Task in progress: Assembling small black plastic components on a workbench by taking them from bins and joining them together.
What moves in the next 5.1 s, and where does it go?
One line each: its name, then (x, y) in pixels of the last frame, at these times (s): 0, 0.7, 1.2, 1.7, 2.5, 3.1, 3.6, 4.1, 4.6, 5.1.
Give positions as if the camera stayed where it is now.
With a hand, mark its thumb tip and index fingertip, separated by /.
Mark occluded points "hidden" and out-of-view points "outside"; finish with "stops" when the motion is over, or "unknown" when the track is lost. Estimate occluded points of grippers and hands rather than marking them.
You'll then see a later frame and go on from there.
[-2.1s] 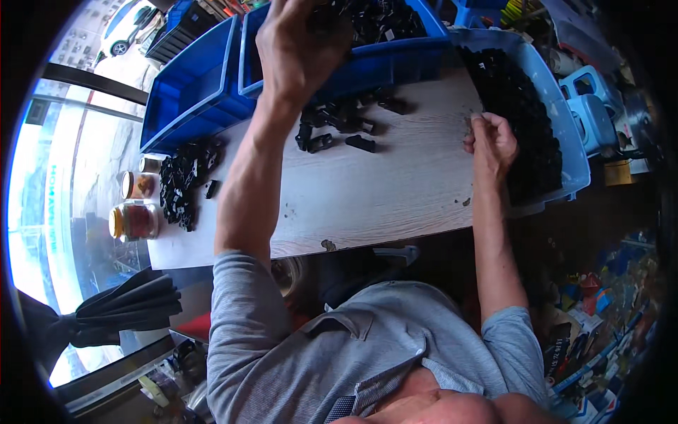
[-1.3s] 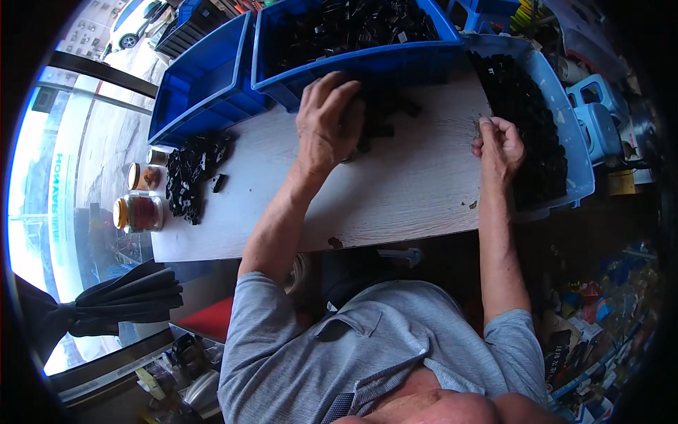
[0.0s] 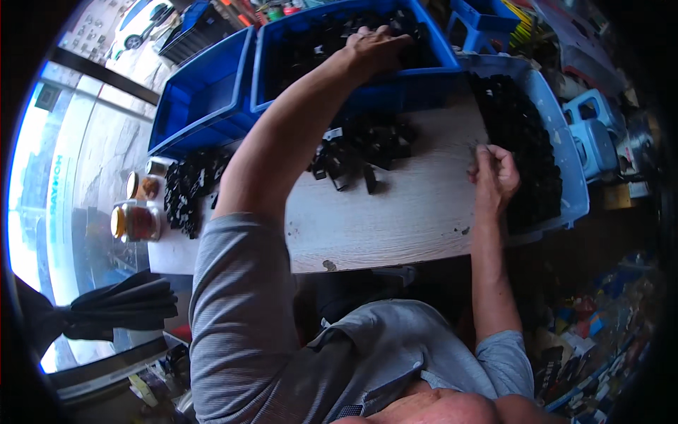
handful of black plastic parts: hidden (390, 52) (378, 52) (363, 28) (318, 114) (342, 145) stops
left hand: (394, 64)/(404, 37) (396, 60)/(398, 31) (391, 59)/(392, 34) (371, 35)/(363, 8) (324, 118)/(305, 82) (345, 141)/(344, 112) (314, 180)/(287, 149) (334, 156)/(315, 119) (325, 74)/(327, 47) (339, 72)/(334, 45)

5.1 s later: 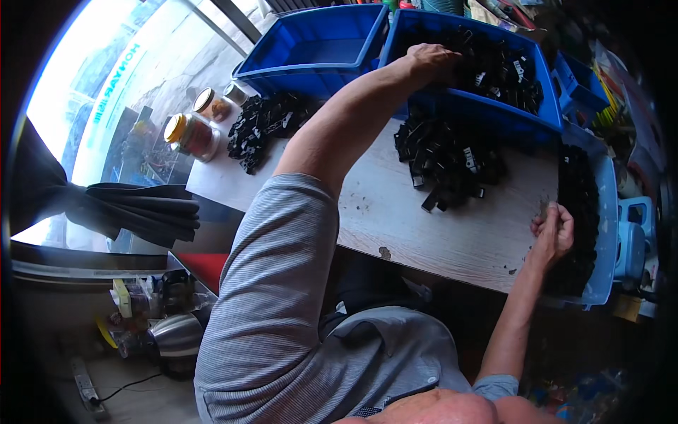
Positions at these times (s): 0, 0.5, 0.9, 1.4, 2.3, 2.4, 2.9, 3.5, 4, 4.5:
handful of black plastic parts: hidden (466, 73) (470, 74) (465, 64) (460, 136) (460, 155) (452, 161) stops
left hand: (457, 86)/(462, 61) (462, 84)/(470, 66) (477, 91)/(481, 76) (465, 72)/(469, 58) (449, 143)/(465, 122) (450, 153)/(469, 128) (457, 153)/(476, 123) (426, 131)/(450, 115) (431, 131)/(454, 118) (432, 129)/(456, 115)

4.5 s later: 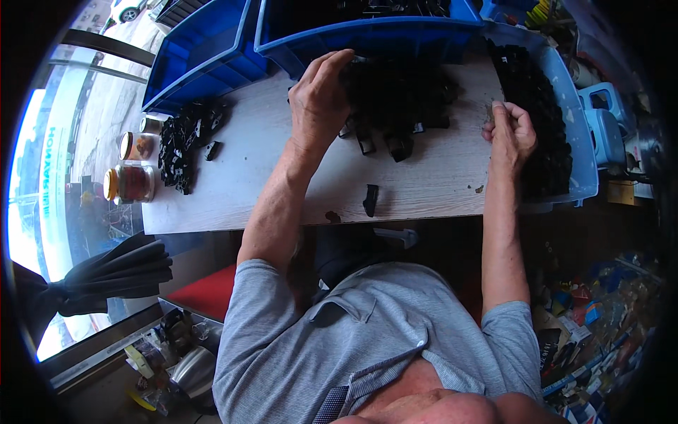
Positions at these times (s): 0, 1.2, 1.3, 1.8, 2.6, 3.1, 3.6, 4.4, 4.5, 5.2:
small black plastic clip: (213, 151) (213, 151) (213, 151) (213, 151) (220, 147) (231, 141) (233, 153) stops
oblong black plastic housing: (370, 199) (370, 199) (370, 199) (378, 179) (368, 150) (368, 150) (378, 149) (395, 146) (394, 146) (395, 140)
left hand: (332, 75)/(349, 50) (340, 78)/(346, 56) (340, 78)/(347, 60) (393, 197)/(403, 169) (221, 145)/(213, 135) (226, 140)/(220, 139) (334, 170)/(355, 152) (372, 160)/(387, 145) (372, 160)/(387, 146) (373, 159)/(385, 139)
right hand: (496, 103)/(497, 104) (503, 105)/(505, 106) (504, 108)/(507, 109) (499, 98)/(501, 100) (500, 97)/(502, 98) (496, 95)/(498, 97) (498, 108)/(498, 108) (399, 149)/(404, 135) (398, 151)/(402, 136) (387, 147)/(390, 138)

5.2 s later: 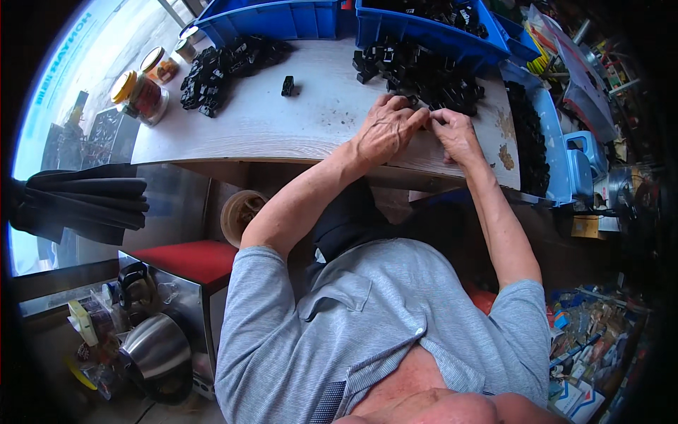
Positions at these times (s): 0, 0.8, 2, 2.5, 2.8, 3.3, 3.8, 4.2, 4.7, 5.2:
small black plastic clip: (288, 86) (316, 94) (415, 127) hidden hidden hidden hidden hidden hidden hidden
small black plastic clip: hidden hidden hidden hidden (275, 94) (323, 98) (326, 112) (337, 110) (416, 128) hidden
oblong black plastic housing: hidden hidden hidden hidden (440, 114) (436, 113) (432, 116) (433, 121) (423, 132) (436, 129)
left hand: (411, 129)/(426, 115) (310, 101)/(309, 83) (399, 144)/(419, 120) (227, 105)/(223, 95) (269, 108)/(273, 93) (329, 110)/(330, 101) (322, 119)/(331, 100) (326, 114)/(341, 98) (403, 132)/(417, 120) (414, 136)/(432, 123)
right hand: (424, 122)/(425, 118) (418, 129)/(422, 120) (420, 137)/(415, 125) (463, 128)/(464, 123) (518, 125)/(519, 127) (444, 124)/(449, 114) (439, 126)/(439, 121) (438, 131)/(442, 118) (429, 138)/(427, 128) (432, 139)/(428, 128)

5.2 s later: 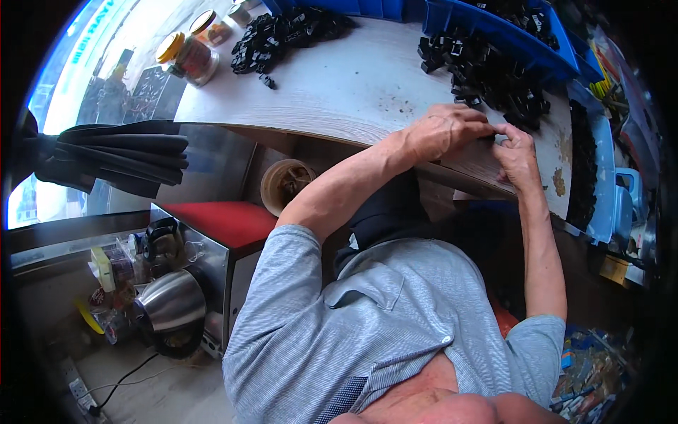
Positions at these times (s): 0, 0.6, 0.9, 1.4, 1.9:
small black plastic clip: (267, 82) (267, 82) (267, 82) (318, 78) (376, 81)
left hand: (471, 138)/(492, 128) (466, 143)/(492, 133) (461, 143)/(489, 128) (277, 92)/(286, 70) (360, 83)/(371, 70)
right hand: (489, 145)/(486, 132) (486, 146)/(484, 133) (484, 145)/(484, 134) (570, 148)/(571, 150) (515, 132)/(522, 125)

